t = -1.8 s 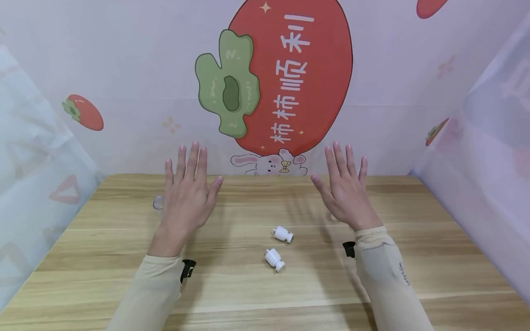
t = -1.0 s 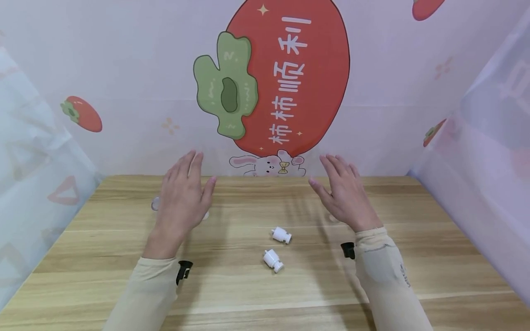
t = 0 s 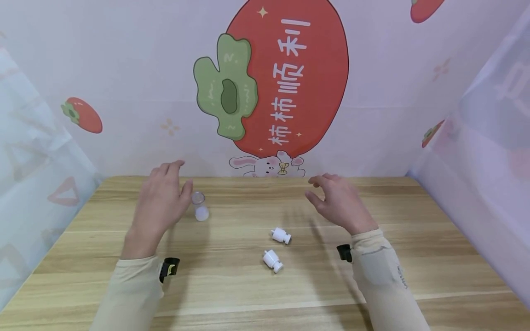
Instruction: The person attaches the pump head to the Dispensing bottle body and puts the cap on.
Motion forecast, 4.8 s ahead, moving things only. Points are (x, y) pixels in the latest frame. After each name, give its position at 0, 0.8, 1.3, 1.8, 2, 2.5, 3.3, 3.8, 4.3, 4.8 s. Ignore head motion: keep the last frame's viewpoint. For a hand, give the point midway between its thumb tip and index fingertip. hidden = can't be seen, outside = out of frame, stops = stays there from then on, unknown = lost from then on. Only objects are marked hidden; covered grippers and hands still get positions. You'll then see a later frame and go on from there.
clear dispensing bottle body: (167, 218) (167, 218) (167, 218) (167, 218) (167, 218) (166, 214) (166, 206) (166, 192) (174, 182) (185, 183)
left hand: (180, 173) (172, 183) (168, 190) (166, 200) (164, 204) (158, 208) (160, 203) (163, 190) (173, 182) (186, 184)
right hand: (304, 191) (294, 200) (292, 205) (290, 206) (291, 207) (290, 209) (291, 210) (290, 211) (287, 213) (283, 216)

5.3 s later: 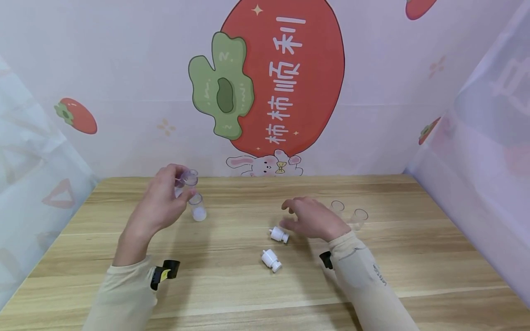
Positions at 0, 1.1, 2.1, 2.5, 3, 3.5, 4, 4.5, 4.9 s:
clear dispensing bottle body: (185, 182) (195, 187) (209, 193) (211, 193) (215, 194) (226, 198) (237, 205) (239, 208) (241, 209)
white pump head: (278, 235) (278, 235) (278, 234) (278, 234) (278, 234) (278, 232) (281, 226) (289, 218) (293, 214)
left hand: (186, 183) (192, 189) (204, 196) (206, 196) (211, 197) (221, 203) (231, 208) (233, 211) (235, 212)
right hand: (278, 218) (274, 229) (272, 239) (273, 239) (273, 240) (272, 238) (276, 231) (282, 222) (289, 217)

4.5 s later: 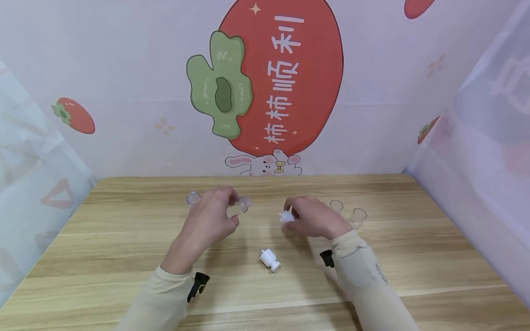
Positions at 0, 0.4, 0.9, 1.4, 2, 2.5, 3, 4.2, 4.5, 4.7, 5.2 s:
clear dispensing bottle body: (238, 208) (239, 209) (244, 212) (245, 214) (245, 214) (245, 214) (246, 212) (250, 210) stops
white pump head: (287, 218) (292, 213) (294, 207) (296, 202) (296, 199) (294, 198) (292, 197) (285, 196) stops
left hand: (232, 211) (233, 212) (237, 216) (238, 218) (237, 217) (238, 217) (240, 216) (247, 211) stops
right hand: (281, 222) (287, 217) (288, 211) (288, 206) (287, 204) (286, 202) (284, 201) (277, 201) stops

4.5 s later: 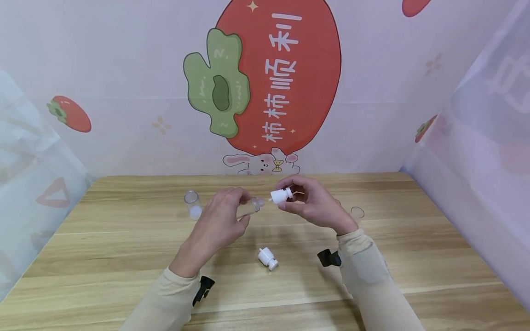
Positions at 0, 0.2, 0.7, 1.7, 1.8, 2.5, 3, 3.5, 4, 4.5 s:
white pump head: (281, 195) (280, 195) (279, 195) (276, 198) (276, 198) (274, 200) stops
right hand: (273, 200) (273, 200) (272, 200) (269, 203) (269, 203) (267, 205) stops

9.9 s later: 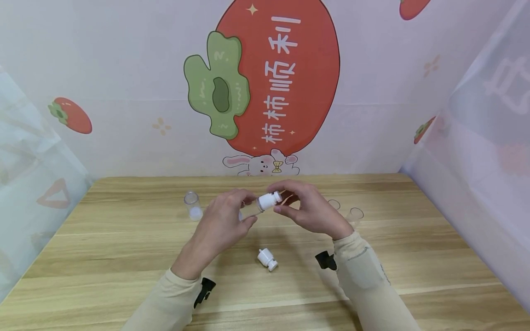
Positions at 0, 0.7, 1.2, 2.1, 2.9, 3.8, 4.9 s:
right hand: (266, 203) (265, 205) (266, 206) (266, 200) (264, 203) (264, 206) (278, 202)

